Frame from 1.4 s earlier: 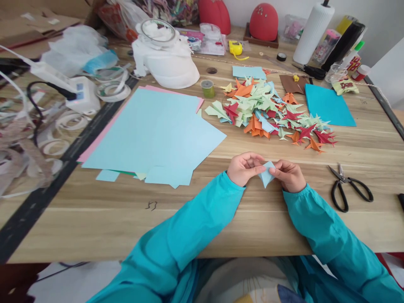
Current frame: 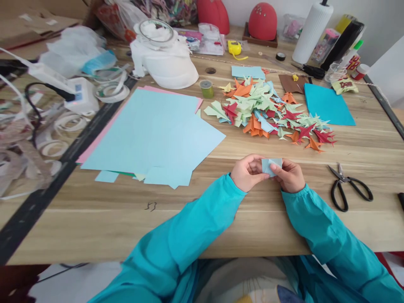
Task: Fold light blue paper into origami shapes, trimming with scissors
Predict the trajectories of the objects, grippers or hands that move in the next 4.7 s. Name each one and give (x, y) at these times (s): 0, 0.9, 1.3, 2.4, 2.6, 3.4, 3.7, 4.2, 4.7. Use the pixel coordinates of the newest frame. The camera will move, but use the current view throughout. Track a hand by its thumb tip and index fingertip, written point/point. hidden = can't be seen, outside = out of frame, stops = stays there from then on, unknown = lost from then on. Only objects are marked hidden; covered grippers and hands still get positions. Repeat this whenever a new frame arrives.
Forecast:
small folded light blue origami paper: (271, 167) (274, 170) (275, 177) (268, 171) (269, 171) (265, 165) (263, 166) (266, 167) (267, 172)
left hand: (273, 179)/(265, 161) (275, 184)/(266, 168) (276, 189)/(271, 174) (269, 168)/(263, 163) (266, 165)/(264, 159) (264, 165)/(264, 161) (257, 163)/(265, 163) (261, 164)/(265, 163) (267, 168)/(266, 162)
right hand: (270, 167)/(271, 170) (263, 176)/(270, 177) (267, 172)/(272, 181) (269, 168)/(269, 173) (270, 167)/(271, 173) (274, 163)/(273, 156) (274, 165)/(270, 155) (271, 167)/(270, 162) (269, 168)/(270, 162)

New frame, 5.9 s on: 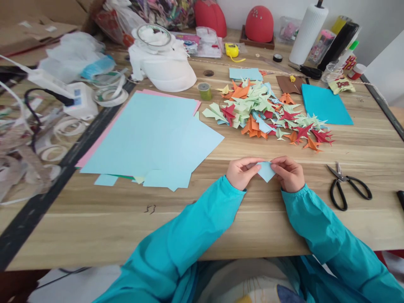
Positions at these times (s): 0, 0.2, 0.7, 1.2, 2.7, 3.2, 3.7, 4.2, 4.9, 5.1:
left hand: (265, 167)/(266, 161) (270, 178)/(268, 157) (267, 167)/(262, 158) (262, 160)/(258, 158) (262, 170)/(265, 167) (265, 167)/(265, 169) (266, 170)/(269, 165) (260, 165)/(267, 163) (260, 159)/(265, 160) (265, 163)/(269, 163)
right hand: (271, 165)/(273, 163) (274, 163)/(275, 159) (271, 164)/(269, 160) (263, 176)/(266, 157) (266, 171)/(268, 168) (265, 169)/(266, 167) (261, 174)/(265, 170) (262, 173)/(265, 170) (267, 168)/(270, 164) (269, 167)/(271, 164)

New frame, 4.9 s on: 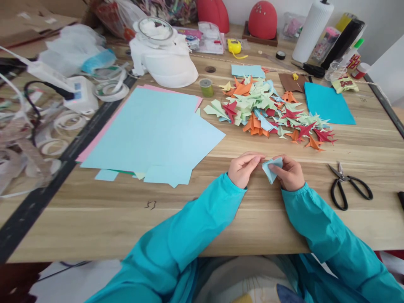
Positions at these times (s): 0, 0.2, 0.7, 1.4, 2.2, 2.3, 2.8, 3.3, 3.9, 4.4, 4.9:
small folded light blue origami paper: (271, 169) (273, 168) (273, 168) (271, 168) (272, 172) (271, 173) (268, 176) (266, 178) stops
left hand: (262, 157)/(267, 157) (267, 161)/(271, 161) (267, 163)/(269, 164) (266, 164)/(266, 166) (269, 169)/(269, 163) (269, 170)/(271, 164) (268, 169)/(271, 168) (271, 171)/(273, 170) (272, 173)/(272, 170) (271, 173)/(276, 171) (270, 172)/(273, 173)
right hand: (268, 166)/(272, 162) (270, 165)/(272, 162) (269, 167)/(271, 162) (268, 169)/(271, 163) (267, 170)/(270, 164) (266, 171)/(270, 166) (262, 177)/(267, 170) (260, 177)/(264, 172) stops

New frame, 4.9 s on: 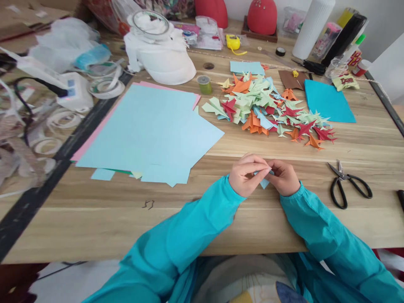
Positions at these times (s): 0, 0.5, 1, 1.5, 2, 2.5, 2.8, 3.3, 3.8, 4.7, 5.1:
small folded light blue origami paper: (265, 179) (264, 178) (266, 178) (265, 178) (269, 171) (263, 161) (262, 164) (263, 168) (261, 166) (262, 168) (259, 172)
left hand: (269, 171)/(272, 172) (262, 165)/(270, 165) (266, 168)/(271, 165) (266, 169)/(271, 166) (266, 167)/(270, 162) (260, 159)/(260, 154) (261, 161)/(263, 157) (265, 165)/(266, 161) (265, 164)/(263, 158) (266, 165)/(265, 160) (269, 166)/(266, 166)
right hand: (260, 175)/(263, 172) (259, 175)/(262, 171) (259, 176)/(263, 170) (257, 178)/(262, 173) (263, 169)/(268, 166) (273, 160)/(267, 161) (270, 164)/(266, 163) (265, 167)/(267, 167) (269, 165)/(266, 164) (266, 166)/(267, 166) (262, 171)/(265, 171)

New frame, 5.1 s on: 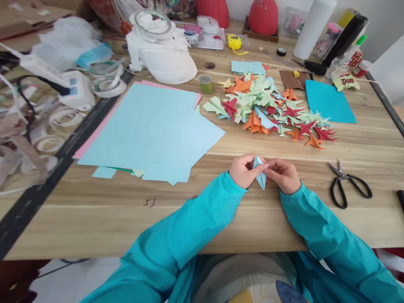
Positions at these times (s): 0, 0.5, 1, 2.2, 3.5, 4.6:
small folded light blue origami paper: (260, 172) (260, 174) (267, 175) (262, 173) (261, 174) (262, 164)
left hand: (269, 165)/(266, 165) (265, 158)/(265, 164) (263, 162)/(264, 158) (271, 166)/(266, 167) (262, 155)/(261, 160) (265, 161)/(262, 161)

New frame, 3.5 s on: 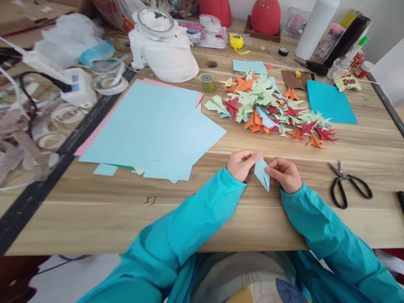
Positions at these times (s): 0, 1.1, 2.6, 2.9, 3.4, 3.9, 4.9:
small folded light blue origami paper: (262, 173) (263, 163) (263, 161) (259, 163) (266, 167) (269, 167) (261, 171)
left hand: (263, 154)/(262, 159) (267, 160)/(263, 160) (266, 161)/(262, 153) (271, 166)/(267, 159) (273, 166)/(268, 163) (269, 166)/(268, 164) (264, 171)/(265, 172)
right hand: (264, 170)/(269, 172) (262, 173)/(262, 174) (259, 179)/(261, 168) (261, 173)/(263, 176) (275, 158)/(276, 168) (268, 169)/(268, 166) (265, 173)/(266, 174)

